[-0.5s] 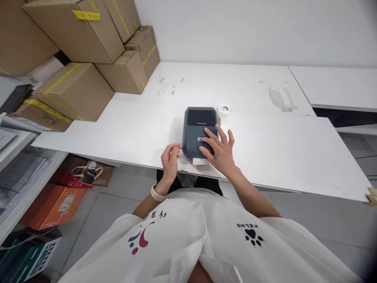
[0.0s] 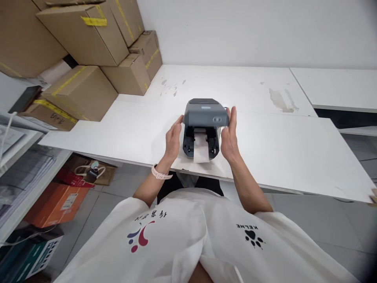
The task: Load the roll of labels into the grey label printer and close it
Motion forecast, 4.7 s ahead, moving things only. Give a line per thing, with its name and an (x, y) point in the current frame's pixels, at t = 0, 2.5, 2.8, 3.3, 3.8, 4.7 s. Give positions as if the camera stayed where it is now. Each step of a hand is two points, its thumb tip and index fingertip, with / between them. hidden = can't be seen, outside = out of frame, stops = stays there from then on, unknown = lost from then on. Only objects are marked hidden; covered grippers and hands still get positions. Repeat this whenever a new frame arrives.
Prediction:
large white label roll: hidden (207, 112) (199, 123) (200, 128) stops
left hand: (179, 123)/(183, 115) (187, 133)/(183, 116) (187, 133)/(182, 116) (187, 133)/(183, 117) (188, 133)/(184, 117) (197, 146)/(186, 133)
right hand: (222, 127)/(232, 105) (208, 123)/(205, 111) (197, 133)/(195, 122) (196, 155)/(193, 144) (192, 156)/(191, 146) unknown

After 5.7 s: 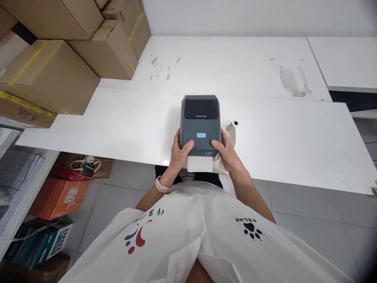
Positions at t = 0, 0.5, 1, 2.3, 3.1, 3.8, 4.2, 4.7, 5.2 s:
grey label printer: (201, 126) (201, 128) (199, 130) (202, 129) (200, 115) stops
large white label roll: (198, 122) (198, 122) (198, 122) (198, 122) (198, 122) (244, 85) (229, 100) stops
small white label roll: (234, 124) (234, 124) (234, 124) (234, 124) (234, 124) (234, 124) (234, 124) (237, 127) (195, 124)
left hand: (192, 140)/(183, 127) (192, 144)/(182, 130) (199, 164)/(193, 170) (171, 141)/(178, 127) (185, 128)/(186, 112) stops
right hand: (212, 139)/(219, 123) (213, 140)/(220, 122) (204, 148)/(201, 138) (228, 143)/(226, 122) (192, 102)/(191, 87) (236, 98)/(241, 69) (225, 108)/(232, 91) (234, 132)/(230, 125) (198, 121)/(193, 116)

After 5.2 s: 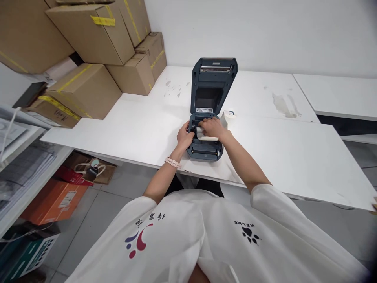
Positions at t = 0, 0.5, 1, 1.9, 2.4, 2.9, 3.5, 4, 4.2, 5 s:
grey label printer: (206, 124) (206, 124) (206, 124) (206, 124) (207, 130) (206, 134) (205, 124) stops
left hand: (193, 135)/(192, 120) (198, 133)/(193, 120) (198, 132)/(192, 120) (204, 149)/(188, 133) (189, 147)/(183, 138) unknown
right hand: (204, 130)/(199, 125) (206, 152)/(201, 150) (200, 172)/(197, 150) (233, 108)/(233, 92) (238, 115)/(220, 110) (213, 144)/(222, 131) (213, 143)/(222, 131) (208, 138)/(224, 120) (214, 139)/(224, 124) (210, 115)/(207, 110)

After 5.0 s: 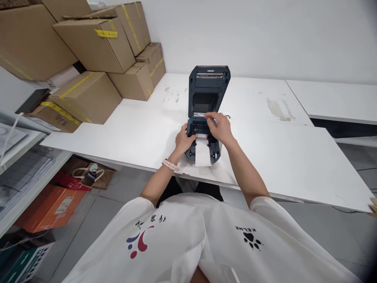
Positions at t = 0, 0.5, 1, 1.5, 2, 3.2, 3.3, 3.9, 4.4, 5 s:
grey label printer: (204, 128) (204, 128) (204, 128) (204, 128) (204, 128) (204, 128) (204, 128) (202, 128) (204, 136) (204, 134)
large white label roll: (227, 117) (227, 117) (227, 117) (227, 119) hidden (202, 132) stops
small white label roll: (201, 137) (207, 140) (235, 135) stops
left hand: (194, 136)/(189, 123) (189, 138)/(188, 121) (189, 138)/(189, 122) (190, 138)/(188, 121) (189, 138)/(188, 122) (189, 136)/(189, 123) (190, 136)/(188, 123) (199, 150)/(185, 136) (187, 134)/(181, 124) (193, 135)/(186, 123)
right hand: (207, 118)/(204, 114) (207, 145)/(200, 141) (233, 140)/(234, 133) (224, 126)/(226, 117) unknown

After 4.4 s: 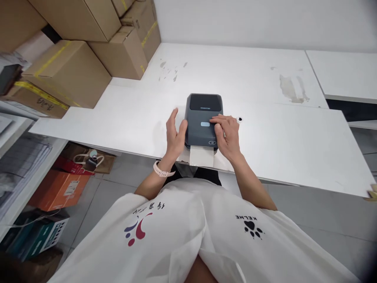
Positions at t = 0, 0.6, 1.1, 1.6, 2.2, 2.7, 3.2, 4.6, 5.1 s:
grey label printer: (204, 122) (204, 120) (204, 122) (204, 122) (203, 123) (206, 119) (203, 112) stops
large white label roll: (202, 118) (202, 118) (202, 118) (202, 118) (202, 118) (202, 118) (202, 118) (231, 106) (227, 108)
left hand: (185, 120)/(178, 108) (191, 121)/(184, 107) (194, 156)/(193, 167) (186, 150)/(188, 160) (196, 146)/(182, 127) (185, 124)/(184, 109) (188, 123)/(187, 116) stops
right hand: (218, 125)/(209, 123) (218, 132)/(208, 123) (219, 132)/(208, 126) (203, 135)/(202, 131) (213, 140)/(221, 123) (230, 121)/(234, 100) (219, 59)/(242, 14) (225, 111)/(229, 94) (236, 129)/(232, 120)

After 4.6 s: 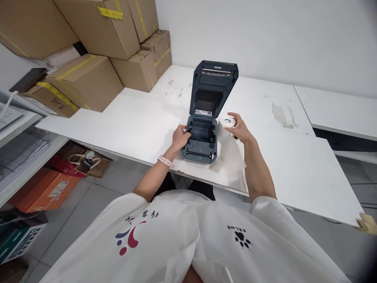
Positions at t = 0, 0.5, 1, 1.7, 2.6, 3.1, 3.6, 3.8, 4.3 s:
grey label printer: (202, 127) (202, 127) (202, 127) (202, 127) (202, 127) (202, 127) (203, 130) (201, 136) (202, 136)
small white label roll: hidden (230, 139) (202, 117) (199, 132) (200, 135) (200, 135) (200, 135) hidden hidden
left hand: (188, 135)/(188, 129) (188, 135)/(188, 129) (188, 135)/(188, 129) (189, 135)/(187, 129) (195, 134)/(190, 126) (197, 151)/(186, 136) (184, 143)/(175, 133) (186, 137)/(179, 128) (194, 143)/(189, 134)
right hand: (223, 128)/(227, 113) (231, 145)/(229, 136) (204, 122)/(201, 117) (200, 135)/(198, 129) (194, 168)/(193, 148) (219, 129)/(217, 116) (244, 99)/(219, 97) (212, 140)/(209, 128) (199, 152)/(221, 135)

